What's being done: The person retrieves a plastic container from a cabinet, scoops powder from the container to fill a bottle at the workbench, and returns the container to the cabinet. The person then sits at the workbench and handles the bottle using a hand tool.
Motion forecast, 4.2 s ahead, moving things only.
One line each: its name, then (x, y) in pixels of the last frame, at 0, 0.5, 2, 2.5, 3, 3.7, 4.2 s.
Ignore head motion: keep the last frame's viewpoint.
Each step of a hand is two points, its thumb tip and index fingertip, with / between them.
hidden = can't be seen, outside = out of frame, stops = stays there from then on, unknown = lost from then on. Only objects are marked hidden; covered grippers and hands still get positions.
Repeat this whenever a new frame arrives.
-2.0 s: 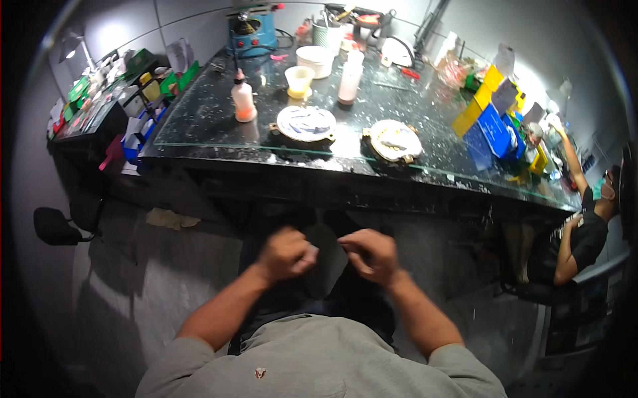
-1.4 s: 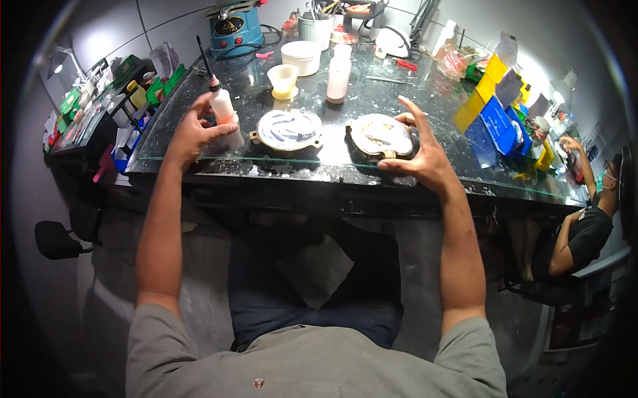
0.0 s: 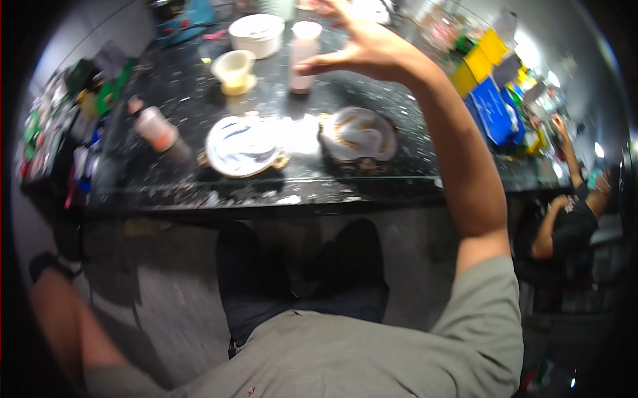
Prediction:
maroon-framed glass cabinet door: hidden hidden (580, 256) (580, 256) (580, 256) (582, 257) (586, 231)
maroon-framed glass cabinet door with lock: hidden hidden (567, 299) (567, 299) (567, 299) (572, 321) (555, 350)
right hand: (316, 64)/(328, 0) (441, 256)/(443, 237) outside (482, 374)/(479, 375) (584, 299)/(583, 301) (571, 312)/(570, 315) (548, 330)/(544, 335)

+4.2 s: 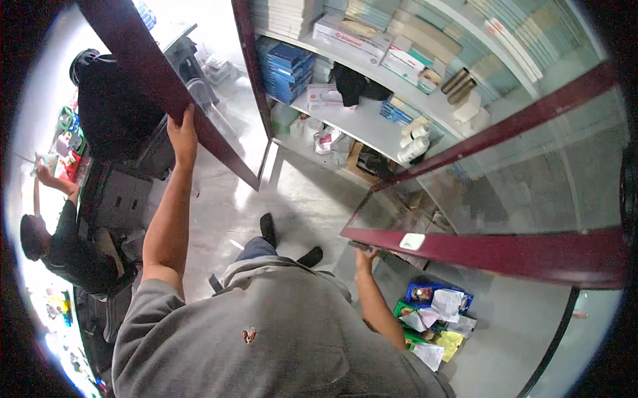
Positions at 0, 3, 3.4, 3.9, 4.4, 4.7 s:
maroon-framed glass cabinet door: (174, 95) (184, 49) outside outside stops
maroon-framed glass cabinet door with lock: (478, 204) (574, 199) (574, 199) (574, 199) (567, 183) (542, 218)
clear plastic container of pink powder: hidden (310, 183) (343, 212) (314, 205) (304, 170) (327, 108)
clear plastic lid with label: hidden (312, 181) (345, 209) (315, 203) (305, 166) (325, 104)
left hand: (190, 103)/(187, 100) (212, 138)/(211, 124) (342, 104)/(340, 87) (336, 131)/(338, 122) (280, 148)/(304, 128) (292, 82)/(313, 57)
right hand: (356, 244)/(372, 243) (320, 195)/(323, 205) (351, 240)/(354, 250) (334, 233)/(343, 241) (410, 234)/(416, 233) (447, 257)/(465, 261)

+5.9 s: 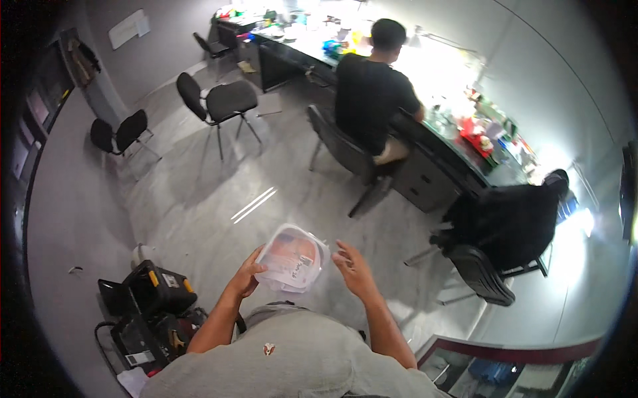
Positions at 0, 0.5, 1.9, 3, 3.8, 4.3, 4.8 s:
clear plastic container of pink powder: (293, 261) (243, 178) (274, 41) (309, 42) (309, 33) stops
clear plastic lid with label: (292, 257) (249, 190) (261, 37) (320, 19) stops
bundle of white paper and plastic sheets: hidden hidden (274, 41) (308, 43) (308, 30) stops
left hand: (264, 263)/(272, 244) (226, 176)/(234, 175) (263, 40)/(268, 52) (307, 34)/(311, 44) (305, 36)/(306, 41) stops
right hand: (337, 255)/(341, 243) (269, 174)/(273, 178) (274, 36)/(276, 35) (330, 50)/(333, 54) (312, 37)/(312, 35) stops

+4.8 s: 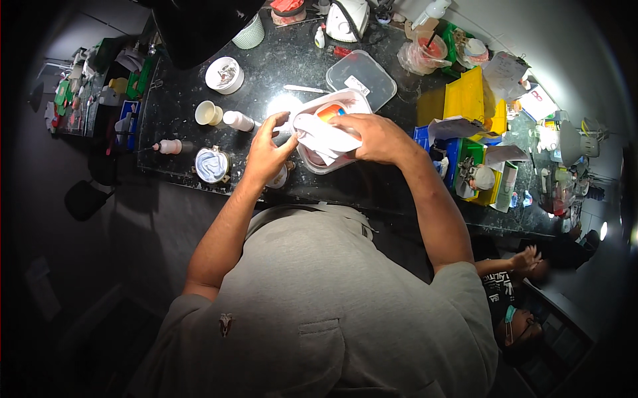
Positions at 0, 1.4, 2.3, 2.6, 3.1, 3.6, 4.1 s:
bundle of white paper and plastic sheets: (325, 134) (383, 60) (374, 77) stops
left hand: (298, 134)/(288, 111) (298, 121)/(286, 97) (294, 141)/(299, 133) (286, 132)/(290, 124) (294, 126)/(287, 112) (302, 127)/(297, 107) (293, 125)/(280, 115)
right hand: (351, 150)/(336, 117) (399, 71)/(399, 67) (343, 124)/(344, 109) (342, 131)/(346, 122) (328, 157)/(336, 156) (358, 115)/(370, 107) (371, 106)/(378, 103)

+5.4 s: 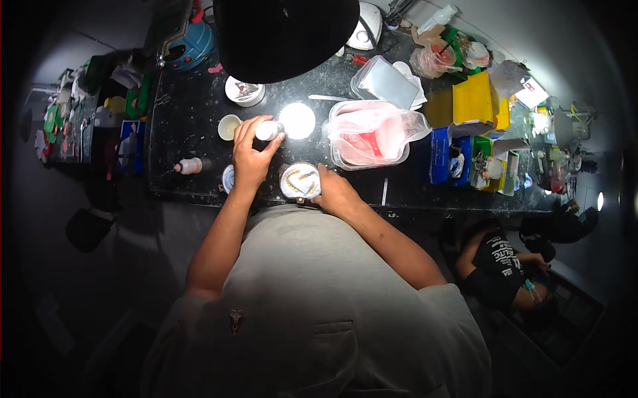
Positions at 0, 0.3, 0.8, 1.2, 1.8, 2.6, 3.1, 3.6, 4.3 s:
brass denture flask with teeth mold: (300, 181) (283, 179) stops
translucent white plastic bottle: (268, 130) (267, 137) (263, 154) (266, 148) (235, 150) (333, 128) (347, 133) (335, 128) (336, 128)
small white bottle cap: (264, 130) (272, 129) (273, 136) (275, 140) hidden hidden hidden (287, 127) (287, 127)
left hand: (282, 135)/(271, 118) (286, 139)/(277, 126) (283, 169)/(283, 155) (280, 163)/(282, 146) (257, 146)/(250, 144) (337, 135)/(328, 118) (344, 142)/(341, 119) (342, 136)/(335, 120) (345, 135)/(339, 124)
right hand: (315, 198)/(324, 166) (302, 182)/(313, 168) (256, 160)/(275, 141) (270, 162)/(269, 120) (274, 143)/(281, 127) (355, 135)/(366, 130) (370, 127)/(374, 124) (376, 136)/(383, 137) (360, 131)/(365, 138)

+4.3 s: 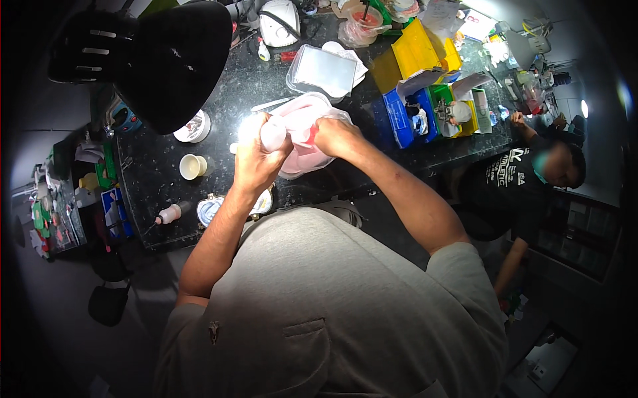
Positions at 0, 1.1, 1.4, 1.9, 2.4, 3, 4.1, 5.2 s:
translucent white plastic bottle: (272, 134) (228, 148) (228, 148) (256, 140) (273, 140) (273, 137) stops
red plastic scoop: (309, 133) (317, 138) (321, 137) (327, 132) (341, 119) (337, 122) (327, 113) (320, 109)
left hand: (290, 136)/(280, 128) (249, 143)/(239, 140) (250, 143)/(240, 138) (263, 157)/(258, 111) (282, 153)/(280, 121) (279, 146)/(279, 116) stops
right hand: (310, 124)/(319, 129) (327, 130)/(335, 144) (331, 128)/(337, 143) (339, 123)/(346, 139) (356, 109)/(362, 127) (354, 108)/(363, 126) (337, 99)/(354, 101) (326, 98)/(347, 91)

